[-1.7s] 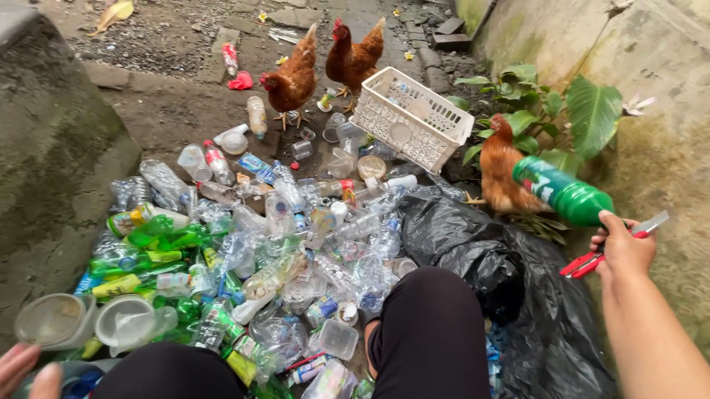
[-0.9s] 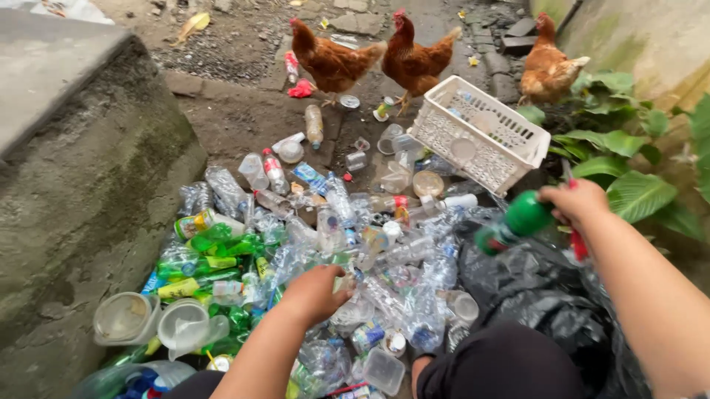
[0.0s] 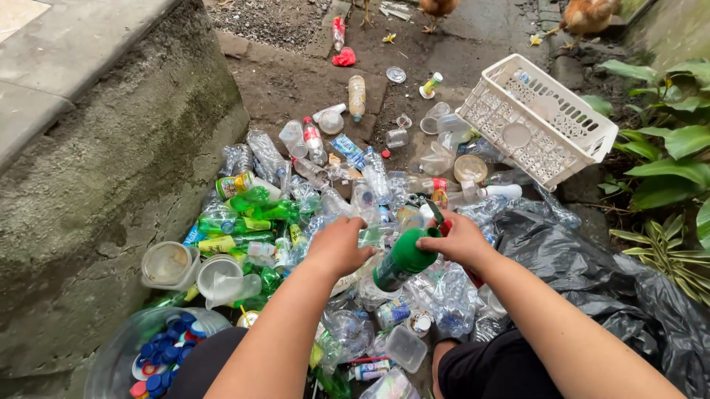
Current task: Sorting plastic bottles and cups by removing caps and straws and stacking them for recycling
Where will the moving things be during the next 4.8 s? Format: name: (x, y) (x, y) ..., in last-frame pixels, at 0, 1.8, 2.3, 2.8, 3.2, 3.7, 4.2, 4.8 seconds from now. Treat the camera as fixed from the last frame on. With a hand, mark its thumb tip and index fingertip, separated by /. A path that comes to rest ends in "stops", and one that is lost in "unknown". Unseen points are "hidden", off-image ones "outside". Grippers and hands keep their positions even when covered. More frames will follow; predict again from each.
red utility knife: (453, 241) (451, 223) (455, 223) (455, 231) (482, 244) (434, 234) (402, 244) (393, 233)
clear plastic cup with colorful film lid: (408, 219) (408, 219) (408, 219) (408, 219) (408, 219) (408, 219) (402, 231) (391, 214)
right hand: (420, 243)/(428, 232) (420, 221)/(426, 214) (423, 220)/(428, 215) (431, 233)/(437, 224) (460, 232)/(461, 237) (418, 239)/(432, 233) (392, 250)/(403, 243) (384, 241)/(394, 224)

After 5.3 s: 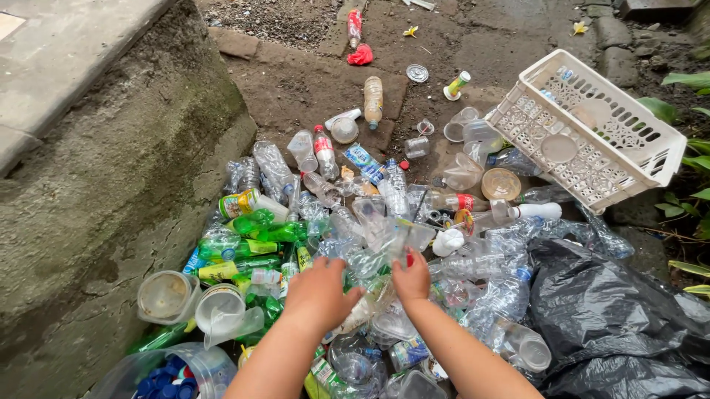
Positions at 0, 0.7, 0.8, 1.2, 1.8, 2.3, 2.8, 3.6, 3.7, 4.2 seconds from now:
red utility knife: (409, 259) (388, 270) (389, 270) (374, 266) (349, 275) (382, 246) (384, 244) (617, 224) outside outside
clear plastic cup with colorful film lid: (404, 239) (342, 247) (343, 247) (323, 248) (313, 245) (334, 273) (338, 282) (348, 295) (355, 302) (361, 300)
black straw: (416, 216) (350, 221) (349, 222) (324, 218) (302, 205) (340, 247) (346, 247) (520, 219) (615, 256) hidden
left hand: (358, 292)/(338, 269) (329, 278)/(305, 253) (328, 277)/(304, 252) (342, 253)/(291, 233) (336, 247)/(274, 225) (338, 292)/(303, 245) (343, 301)/(310, 253) (367, 295)/(323, 244) (371, 295)/(326, 244) (364, 292)/(323, 246)
right hand: (396, 262)/(406, 250) (365, 259)/(369, 248) (365, 260)/(369, 250) (349, 263)/(355, 256) (321, 282)/(332, 281) (355, 234)/(361, 226) (359, 231)/(364, 228) (582, 194)/(600, 190) (697, 240)/outside outside

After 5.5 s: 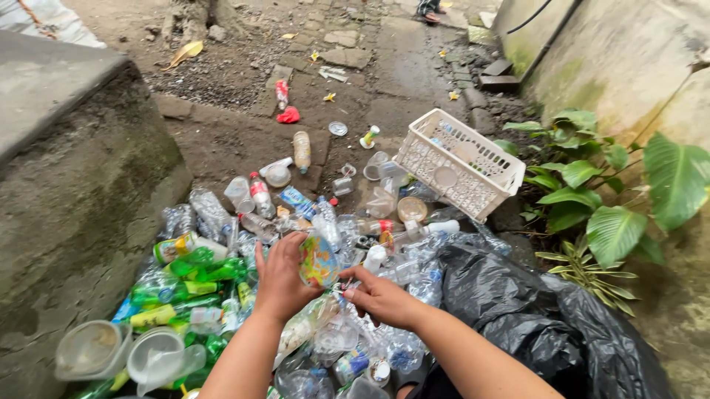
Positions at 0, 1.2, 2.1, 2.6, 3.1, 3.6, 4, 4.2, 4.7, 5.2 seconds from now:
left hand: (318, 289)/(306, 237) (320, 299)/(309, 247) (319, 301)/(308, 249) (317, 301)/(307, 250) (317, 301)/(307, 252) (318, 301)/(307, 251) (317, 296)/(308, 249) (324, 293)/(306, 245) (329, 295)/(316, 244) (328, 297)/(317, 244)

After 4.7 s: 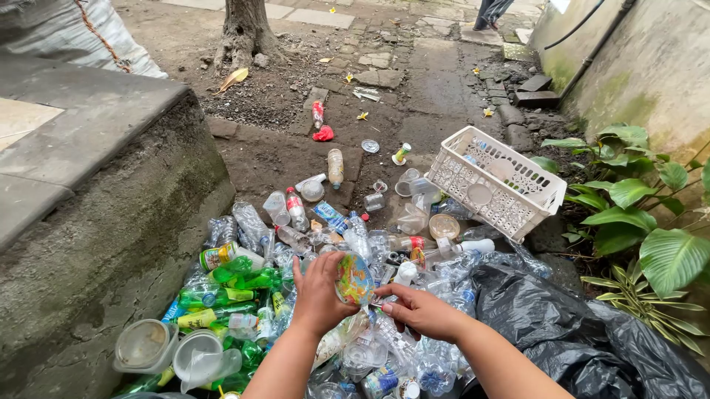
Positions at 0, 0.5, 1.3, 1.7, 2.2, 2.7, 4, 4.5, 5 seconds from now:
red utility knife: (385, 307) (386, 309) (381, 312) (382, 309) (381, 308) (384, 305) (390, 301) (394, 302) (401, 300)
right hand: (386, 305)/(374, 301) (386, 310)/(375, 301) (380, 314)/(372, 307) (382, 313)/(375, 305) (381, 313)/(376, 303) (382, 310)/(377, 301) (391, 307)/(386, 297) (397, 305)/(393, 297) (398, 305)/(389, 292)

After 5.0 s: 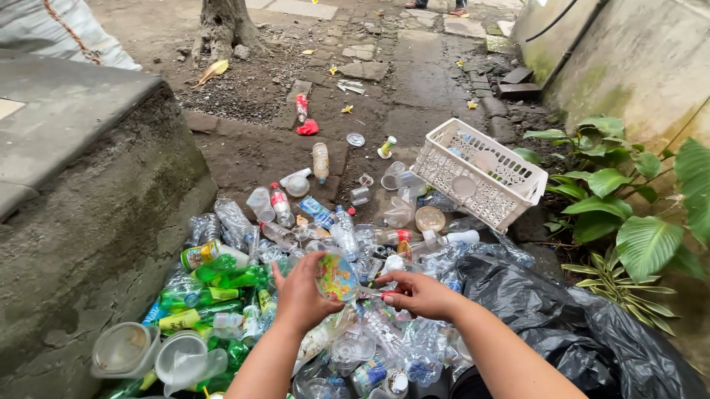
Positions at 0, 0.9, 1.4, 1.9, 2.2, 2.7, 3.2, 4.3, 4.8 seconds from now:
red utility knife: (389, 295) (389, 305) (391, 298) (389, 301) (390, 301) (412, 317) (402, 326) (386, 331) (381, 328)
clear plastic cup with colorful film lid: (335, 278) (345, 293) (350, 296) (349, 304) (349, 301) (349, 299) (355, 268) (351, 264) (348, 265)
left hand: (342, 306)/(326, 253) (347, 323)/(341, 272) (356, 325)/(344, 277) (352, 329)/(345, 282) (352, 326)/(346, 282) (348, 321)/(340, 273) (343, 283)/(333, 266) (347, 287)/(326, 256) (343, 288)/(322, 260)
right hand: (386, 299)/(377, 287) (384, 311)/(377, 300) (386, 308)/(377, 296) (386, 312)/(374, 296) (388, 310)/(375, 295) (384, 304)/(370, 293) (376, 291)/(373, 280) (365, 293)/(367, 283) (363, 295)/(364, 284)

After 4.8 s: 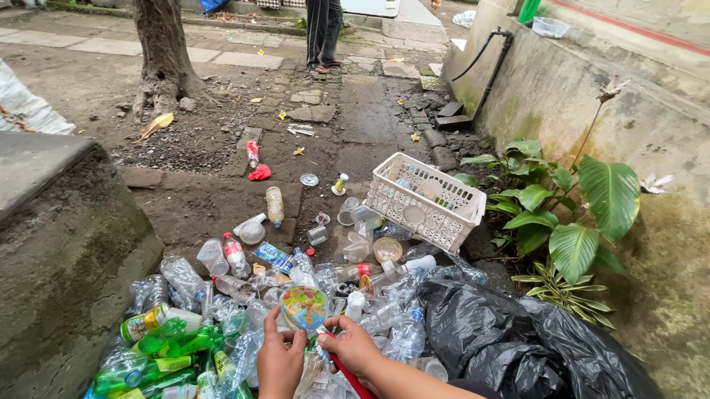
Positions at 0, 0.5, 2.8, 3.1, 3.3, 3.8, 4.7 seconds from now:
red utility knife: (344, 370) (344, 370) (320, 351) (322, 353) (326, 346) (328, 341) (337, 336)
clear plastic cup with colorful film lid: (303, 309) (303, 312) hidden (282, 330) (288, 327) (292, 323) (297, 322)
right hand: (322, 338)/(322, 326) (320, 342)/(321, 331) (318, 357)/(317, 333) (319, 356)/(317, 331) (322, 351)/(320, 325) (324, 348)/(322, 321) (334, 343)/(323, 317)

